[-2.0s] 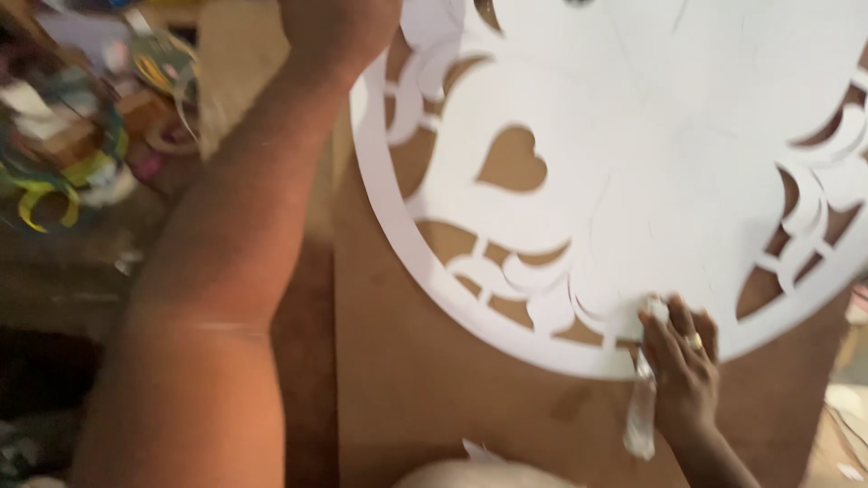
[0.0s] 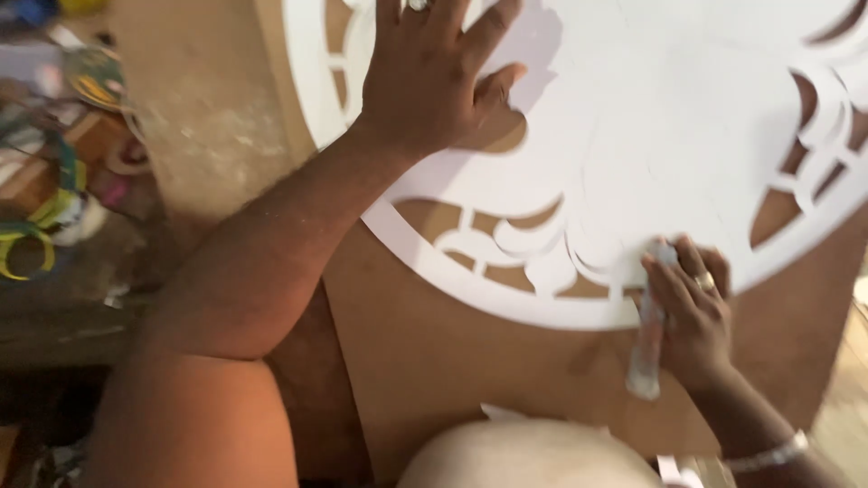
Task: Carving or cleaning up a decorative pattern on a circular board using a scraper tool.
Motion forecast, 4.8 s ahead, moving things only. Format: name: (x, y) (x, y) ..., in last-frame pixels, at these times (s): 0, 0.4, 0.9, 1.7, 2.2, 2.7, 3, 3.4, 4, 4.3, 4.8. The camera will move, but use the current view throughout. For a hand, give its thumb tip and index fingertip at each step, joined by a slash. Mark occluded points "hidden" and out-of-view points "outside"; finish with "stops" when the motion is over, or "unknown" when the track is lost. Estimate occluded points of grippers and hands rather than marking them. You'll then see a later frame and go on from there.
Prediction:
white circular cut-out pattern sheet: (610, 95) (612, 149) (597, 198) stops
flat metal cutting blade with orange mark: (648, 328) (666, 313) (732, 207) (714, 185) (711, 169) (700, 170) (694, 173) (690, 177) (685, 179) (684, 182) (681, 187)
right hand: (640, 291)/(647, 260) (657, 273)/(662, 243) (660, 194)/(648, 189) (639, 186)/(623, 212) (642, 182)/(629, 217) (631, 185)/(624, 219) (630, 190)/(622, 223) (628, 196)/(619, 216) (626, 200)/(616, 208) (625, 202)/(620, 210) (621, 209)/(620, 215)

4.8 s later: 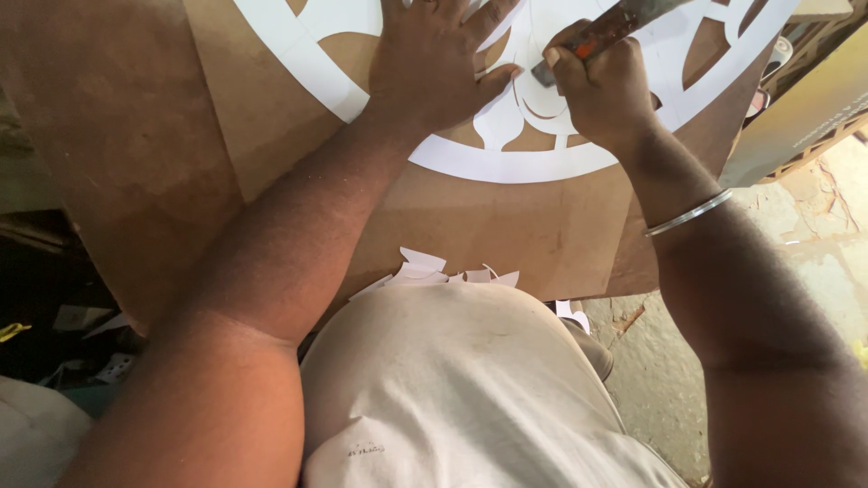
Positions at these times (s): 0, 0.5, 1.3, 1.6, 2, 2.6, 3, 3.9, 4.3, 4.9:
white circular cut-out pattern sheet: (532, 34) (532, 34) (620, 13) (671, 25) (657, 49) stops
flat metal cutting blade with orange mark: (616, 26) (616, 28) (601, 134) (612, 121) (634, 46) (630, 30) (622, 29) (595, 29) (586, 34) (583, 32)
right hand: (555, 50)/(552, 61) (558, 59)/(556, 63) (543, 107)/(545, 90) (548, 100)/(544, 95) (563, 48)/(550, 59) (558, 48)/(548, 67) (557, 54)/(546, 74) (544, 63)/(543, 70) (546, 72)/(543, 73) (548, 85)/(541, 82)

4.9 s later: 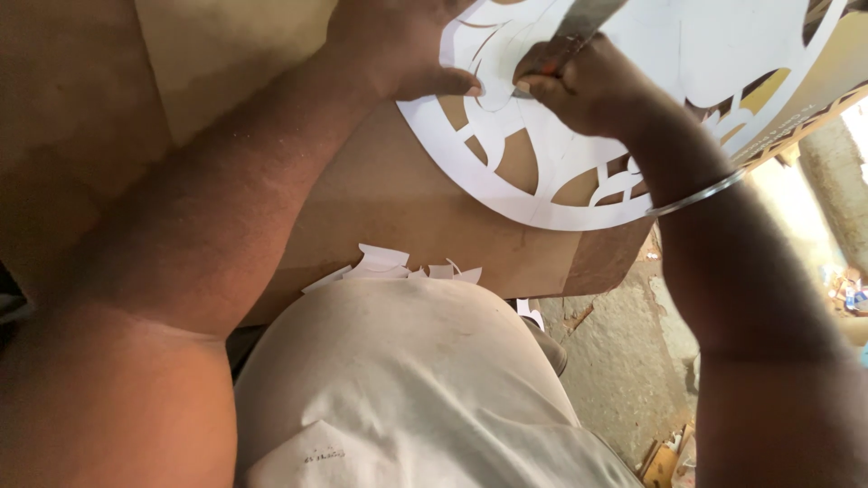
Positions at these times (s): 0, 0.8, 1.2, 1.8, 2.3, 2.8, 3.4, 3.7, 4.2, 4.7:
flat metal cutting blade with orange mark: (570, 35) (639, 39) (638, 37) (648, 18) (646, 22) (642, 24) (637, 24) (637, 22) (627, 28) (622, 30)
right hand: (528, 84)/(521, 79) (574, 22)/(555, 29) (575, 22)/(554, 30) (577, 13)/(553, 43) (576, 9)/(548, 48) (574, 18)/(550, 40) (569, 28)/(546, 45) (566, 31)/(544, 52) (555, 34)/(536, 54) (547, 43)/(534, 64)

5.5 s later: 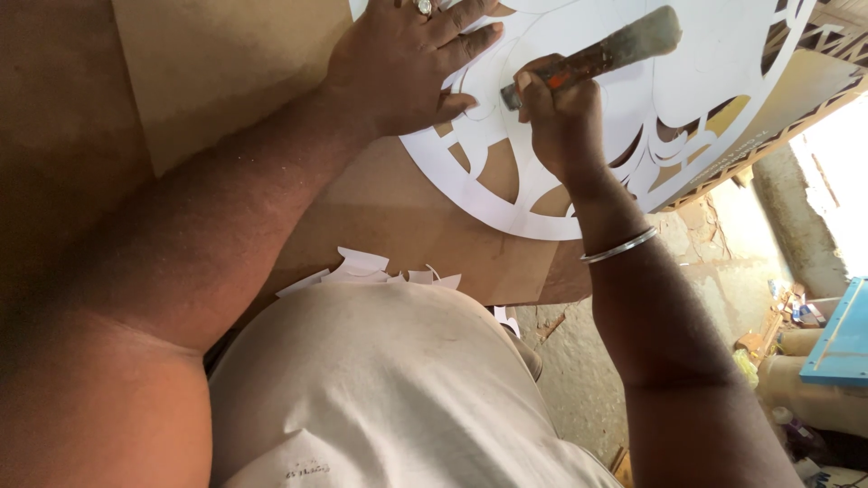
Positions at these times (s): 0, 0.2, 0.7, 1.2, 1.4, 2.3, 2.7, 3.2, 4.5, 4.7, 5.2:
white circular cut-out pattern sheet: (624, 79) (624, 79) (624, 79) (624, 79) (624, 79) outside outside outside (638, 33) stops
flat metal cutting blade with orange mark: (594, 61) (589, 63) (586, 68) (580, 71) (576, 73) (586, 127) (565, 127) (572, 75) (569, 22) (570, 23) (559, 4)
left hand: (467, 102)/(489, 27) (468, 104)/(489, 28) (467, 104)/(487, 28) (467, 104)/(489, 27) (466, 105)/(489, 27) (450, 131)/(474, 22) (449, 89)/outside (449, 91)/outside (465, 95)/outside (464, 95)/(470, 0) (462, 103)/(469, 7)
right hand: (529, 79)/(520, 85) (527, 84)/(519, 90) (525, 92)/(521, 101) (524, 102)/(520, 109) (523, 106)/(520, 114) (532, 106)/(527, 100) (523, 95)/(524, 80) (514, 64)/(510, 56) (504, 35)/(501, 36) (507, 37)/(503, 38) (498, 38)/(500, 37)

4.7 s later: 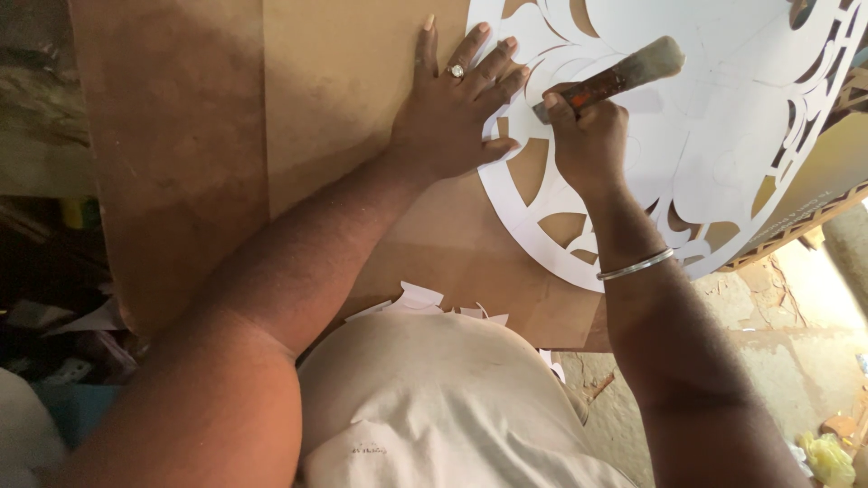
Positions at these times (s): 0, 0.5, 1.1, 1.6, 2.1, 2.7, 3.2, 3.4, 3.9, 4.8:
white circular cut-out pattern sheet: (678, 95) (678, 95) (678, 95) (678, 95) (678, 95) (678, 95) (678, 95) (678, 95) (678, 95) (656, 149)
flat metal cutting blade with orange mark: (608, 83) (597, 68) (600, 72) (601, 80) (600, 81) (644, 116) (635, 112) (638, 120) (619, 146) (579, 208)
left hand: (513, 144)/(519, 69) (512, 151)/(518, 74) (507, 151)/(512, 73) (501, 152)/(510, 74) (501, 152)/(509, 75) (509, 147)/(514, 71) (510, 147)/(515, 71) (516, 146)/(520, 72) (515, 112)/(517, 92) (495, 84)/(530, 22)
right hand: (551, 96)/(548, 97) (543, 97)/(546, 96) (543, 101)/(545, 105) (541, 110)/(540, 116) (541, 113)/(541, 120) (578, 111)/(574, 121) (570, 116)/(564, 131) (575, 117)/(565, 119) (558, 128)/(557, 121) (552, 152)/(552, 129)

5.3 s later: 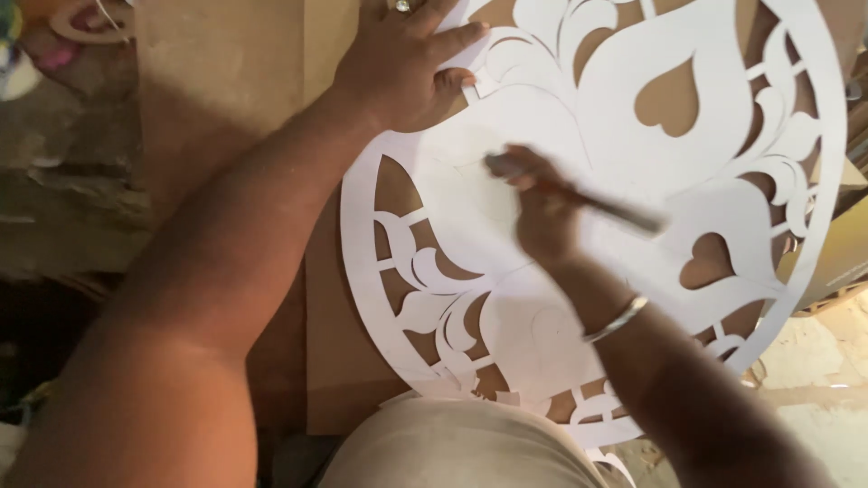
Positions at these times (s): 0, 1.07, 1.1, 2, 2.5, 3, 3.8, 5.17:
white circular cut-out pattern sheet: (590, 217) (536, 211) (536, 211) (536, 211) (536, 211) (536, 211) (536, 211) (555, 169)
flat metal cutting blade with orange mark: (576, 197) (569, 47) (567, 47) (539, 47) (534, 53) (519, 59) (513, 53) (788, 255)
left hand: (471, 85)/(476, 34) (460, 133)/(450, 100) (460, 133)/(450, 99) (454, 137)/(442, 103) (452, 136)/(439, 102) (446, 138)/(437, 105) (437, 141)/(431, 110) (407, 94)/(402, 39)
right hand: (519, 165)/(513, 145) (517, 62)/(509, 70) (518, 62)/(509, 69) (505, 64)/(497, 86) (502, 70)/(495, 87) (481, 77)/(485, 92) (464, 97)/(475, 94) (712, 215)/(683, 231)

